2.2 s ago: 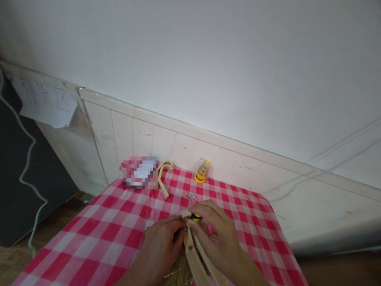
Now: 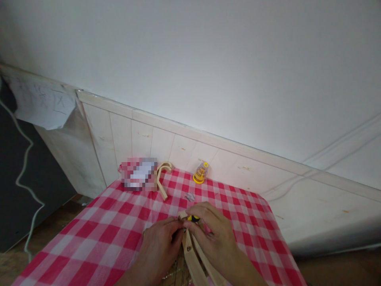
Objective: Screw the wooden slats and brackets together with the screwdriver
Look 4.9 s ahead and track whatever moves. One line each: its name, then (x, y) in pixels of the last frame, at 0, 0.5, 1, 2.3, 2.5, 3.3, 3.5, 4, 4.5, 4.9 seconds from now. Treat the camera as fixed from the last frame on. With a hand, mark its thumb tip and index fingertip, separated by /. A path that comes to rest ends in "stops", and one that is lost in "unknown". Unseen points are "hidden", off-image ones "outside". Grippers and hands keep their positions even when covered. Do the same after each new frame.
right hand: (189, 220)/(184, 216) (194, 224)/(180, 211) (193, 222)/(182, 211) (195, 223)/(184, 206) (195, 223)/(185, 206) (193, 222)/(184, 206) (192, 222)/(184, 203) (190, 222)/(182, 213) (192, 222)/(185, 205) (194, 220)/(187, 203)

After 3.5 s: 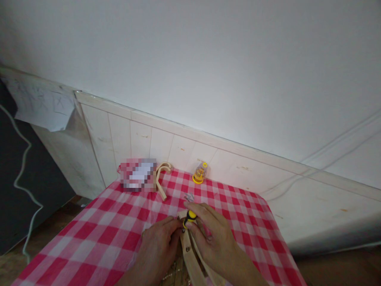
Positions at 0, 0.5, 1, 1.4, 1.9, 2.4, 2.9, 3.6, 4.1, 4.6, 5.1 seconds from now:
right hand: (191, 222)/(182, 203) (189, 222)/(181, 213) (190, 222)/(184, 206) (193, 221)/(186, 203) (191, 220)/(187, 203) (190, 220)/(188, 209) (194, 219)/(184, 206) (194, 220)/(185, 207) (190, 220)/(183, 208) (194, 223)/(183, 206) (193, 222)/(186, 206)

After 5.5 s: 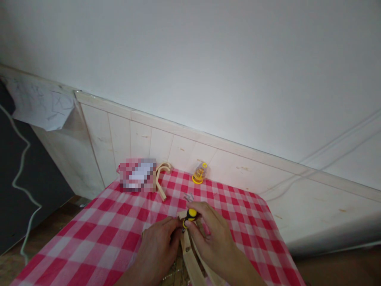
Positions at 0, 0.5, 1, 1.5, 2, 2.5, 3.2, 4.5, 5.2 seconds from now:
right hand: (191, 220)/(187, 206) (190, 222)/(184, 211) (190, 221)/(183, 209) (190, 220)/(185, 209) (188, 221)/(186, 210) (188, 220)/(183, 209) (195, 220)/(185, 206) (193, 220)/(187, 207) (191, 221)/(185, 216)

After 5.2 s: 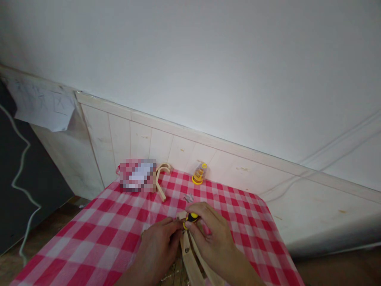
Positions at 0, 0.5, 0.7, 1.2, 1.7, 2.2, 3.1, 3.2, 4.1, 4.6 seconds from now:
right hand: (190, 221)/(184, 216) (187, 220)/(184, 214) (185, 220)/(184, 214) (189, 222)/(181, 213) (193, 223)/(181, 208) (191, 221)/(182, 206) (192, 221)/(185, 210) (191, 221)/(185, 214) (188, 221)/(182, 211) (194, 222)/(184, 209)

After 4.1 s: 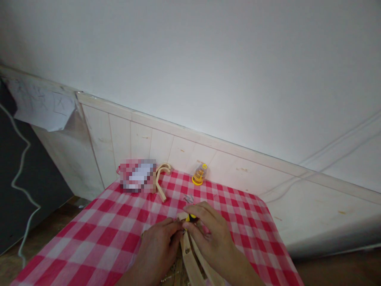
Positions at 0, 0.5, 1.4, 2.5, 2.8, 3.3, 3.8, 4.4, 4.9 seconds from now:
yellow and black screwdriver: (190, 218) (190, 220) (192, 218) (191, 220) (192, 218) (192, 218) (192, 219) (191, 218) (202, 205)
right hand: (188, 222)/(183, 212) (194, 223)/(184, 210) (192, 222)/(186, 208) (194, 221)/(187, 205) (193, 220)/(188, 207) (191, 219)/(189, 209) (191, 221)/(185, 212) (193, 221)/(185, 205) (205, 203)/(203, 186)

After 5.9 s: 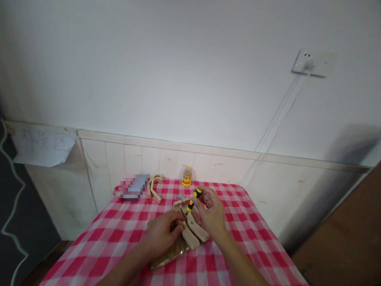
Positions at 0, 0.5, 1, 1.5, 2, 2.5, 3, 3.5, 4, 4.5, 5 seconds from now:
yellow and black screwdriver: (193, 200) (193, 204) stops
left hand: (179, 227)/(183, 221) (183, 216)/(188, 217) (182, 222)/(188, 223) stops
right hand: (193, 198)/(196, 189) (194, 202)/(196, 191) (193, 203)/(194, 191) (193, 207)/(191, 195) (193, 207)/(190, 195) (191, 207)/(192, 195) (192, 207)/(195, 198) (190, 209)/(191, 196) (188, 208)/(190, 196) stops

